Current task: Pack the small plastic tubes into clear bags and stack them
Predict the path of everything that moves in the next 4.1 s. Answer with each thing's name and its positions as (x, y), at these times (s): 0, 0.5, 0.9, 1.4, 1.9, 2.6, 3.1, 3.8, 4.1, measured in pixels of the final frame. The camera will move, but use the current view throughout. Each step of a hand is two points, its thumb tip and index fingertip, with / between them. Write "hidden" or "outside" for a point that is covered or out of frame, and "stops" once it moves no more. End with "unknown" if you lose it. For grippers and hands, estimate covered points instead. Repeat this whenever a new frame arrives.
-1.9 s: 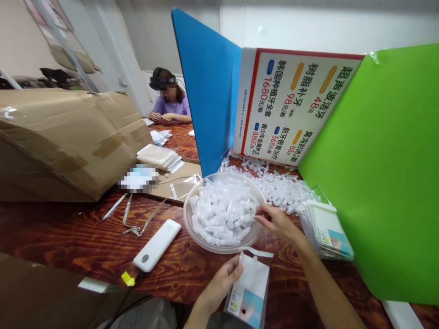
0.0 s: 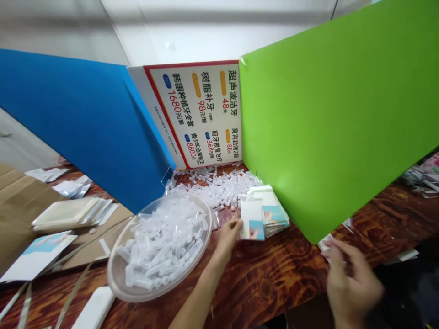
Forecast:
clear bag with printed card: (252, 221) (214, 276) (207, 269) (212, 271) (217, 271) (198, 289) (190, 298) (188, 321) (185, 316)
left hand: (247, 219)/(247, 225) (207, 280)/(204, 291) (204, 270)/(203, 279) (209, 269)/(206, 279) (214, 266)/(210, 280) (202, 277)/(215, 268) (201, 273)/(214, 275) (204, 292)/(217, 280) (196, 289)/(210, 277)
right hand: (330, 248)/(326, 237) (238, 208)/(233, 207) (239, 207)/(234, 208) (234, 233)/(236, 233) (237, 236)/(238, 235) (218, 222)/(214, 219) (218, 259)/(215, 261) (195, 237)/(189, 245) (196, 234)/(193, 241)

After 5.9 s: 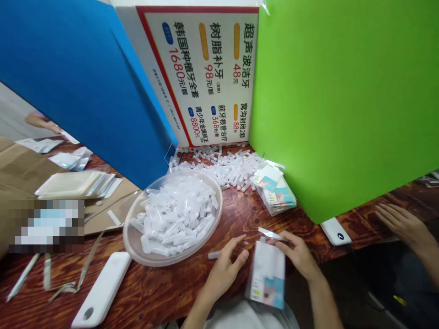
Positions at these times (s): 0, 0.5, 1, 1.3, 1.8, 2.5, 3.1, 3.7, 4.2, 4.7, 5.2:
clear bag with printed card: (268, 272) (379, 211) (379, 211) hidden hidden hidden hidden hidden hidden hidden hidden
clear bag with printed card: (268, 178) (268, 178) (269, 176) (268, 187) (241, 242) (227, 260) (240, 265) (233, 259) (235, 265) (226, 274) (216, 283)
clear bag with printed card: hidden hidden hidden hidden hidden hidden (220, 247) (214, 286) (219, 274) (223, 264) (226, 254)
left hand: (247, 251)/(246, 236) (224, 251)/(226, 236) (242, 239)/(246, 225) (230, 225)/(235, 219) (230, 241)/(233, 233) (219, 257)/(223, 248) (233, 251)/(238, 250) (223, 239)/(227, 238) (225, 241)/(226, 222) (220, 247)/(224, 234) (205, 261)/(213, 245)
right hand: (274, 243)/(270, 244) (412, 232)/(419, 228) (261, 183)/(258, 181) (261, 201)/(257, 202) (257, 212)/(253, 217) (243, 218)/(245, 217) (240, 231)/(236, 224) (246, 195)/(239, 194) (250, 201)/(249, 198) (226, 237)/(232, 238) (202, 226)/(197, 230)

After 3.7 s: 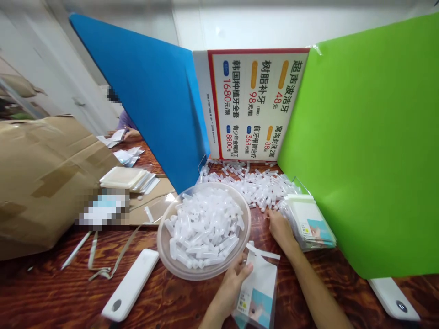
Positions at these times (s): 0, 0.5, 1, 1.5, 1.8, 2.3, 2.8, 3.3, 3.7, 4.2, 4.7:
clear bag with printed card: (257, 289) (259, 297) (248, 306) (234, 316) (228, 321) (251, 305) (261, 294) (267, 276) (269, 281) (269, 291) (270, 290)
clear bag with printed card: (239, 316) (244, 304) (249, 292) (253, 282) (250, 283) (250, 289) (250, 295) (250, 302) (251, 297) (252, 285) (251, 286)
left hand: (252, 263)/(254, 262) (254, 267)/(252, 244) (248, 272)/(250, 257) (232, 283)/(237, 266) (225, 288)/(231, 268) (252, 271)/(252, 265) (263, 256)/(261, 255) (269, 287)/(265, 264) (268, 287)/(269, 275) (265, 294)/(266, 287) (266, 294)/(266, 287)
right hand: (274, 217)/(266, 215) (278, 225)/(276, 221) (256, 262)/(260, 264) (228, 241)/(223, 244) (237, 229)/(234, 227) (268, 259)/(269, 256) (278, 254)/(264, 258) (272, 262)/(272, 259) (276, 266)/(270, 265) (275, 287)/(265, 281) (281, 279)/(269, 274)

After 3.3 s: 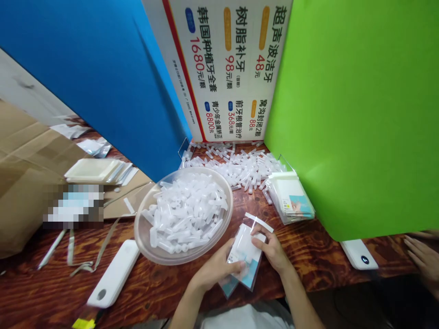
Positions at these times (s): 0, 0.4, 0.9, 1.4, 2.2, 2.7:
clear bag with printed card: (248, 253) (249, 258) (248, 267) (249, 266) (247, 264) (251, 260)
clear bag with printed card: (230, 279) (230, 275) (232, 264) (231, 265) (230, 265) (229, 276)
left hand: (247, 265)/(247, 243) (246, 265)/(249, 253) (242, 272)/(246, 264) (243, 272)/(246, 263) (239, 273)/(244, 261) (241, 270)/(241, 242)
right hand: (253, 241)/(253, 237) (256, 244)/(252, 243) (254, 264)/(245, 258) (259, 256)/(250, 251) (275, 231)/(256, 241) (263, 242)/(260, 241)

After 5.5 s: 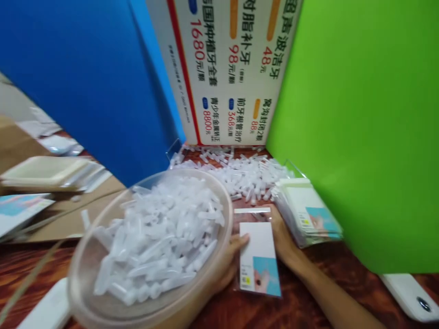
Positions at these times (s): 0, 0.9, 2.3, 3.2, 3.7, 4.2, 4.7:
clear bag with printed card: (258, 256) (256, 272) (258, 272) (258, 269) (256, 269) (254, 266) (251, 264)
left hand: (255, 237)/(260, 242) (256, 246)/(259, 256) (252, 241)/(261, 250) (249, 240)/(258, 247) (244, 238)/(256, 234) unknown
right hand: (259, 218)/(254, 216) (262, 215)/(260, 206) (255, 217)/(250, 204) (263, 216)/(263, 201) (258, 217)/(255, 223) (204, 222)/(201, 215) (258, 208)/(260, 196)

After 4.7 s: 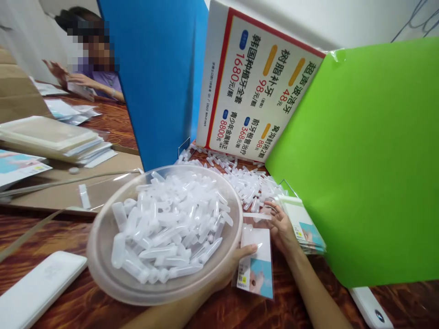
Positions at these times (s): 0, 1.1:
left hand: (259, 246)/(260, 236) (244, 228)/(246, 223)
right hand: (267, 212)/(266, 203) (267, 217)/(250, 225)

